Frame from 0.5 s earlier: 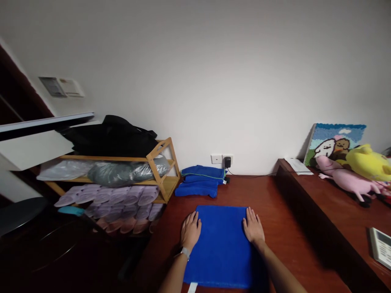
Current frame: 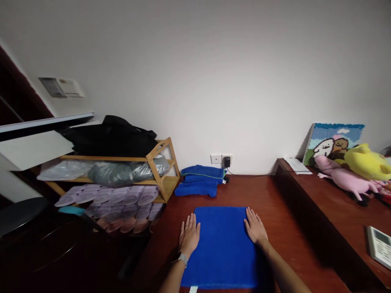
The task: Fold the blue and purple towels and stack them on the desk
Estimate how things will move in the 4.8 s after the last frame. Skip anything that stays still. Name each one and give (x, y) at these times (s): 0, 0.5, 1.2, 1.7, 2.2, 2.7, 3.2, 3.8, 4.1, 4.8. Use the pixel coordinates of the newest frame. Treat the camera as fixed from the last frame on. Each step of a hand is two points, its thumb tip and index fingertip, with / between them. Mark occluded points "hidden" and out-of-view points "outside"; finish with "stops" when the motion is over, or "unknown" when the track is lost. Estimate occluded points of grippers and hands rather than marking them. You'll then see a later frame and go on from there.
left hand: (198, 225)/(195, 215) (242, 223)/(242, 212) (204, 221)/(199, 210) (204, 220)/(199, 209) (226, 218)/(225, 208) (210, 219)/(208, 209) (205, 219)/(200, 209) (205, 219)/(199, 208) (204, 219)/(198, 208) (230, 217)/(228, 205)

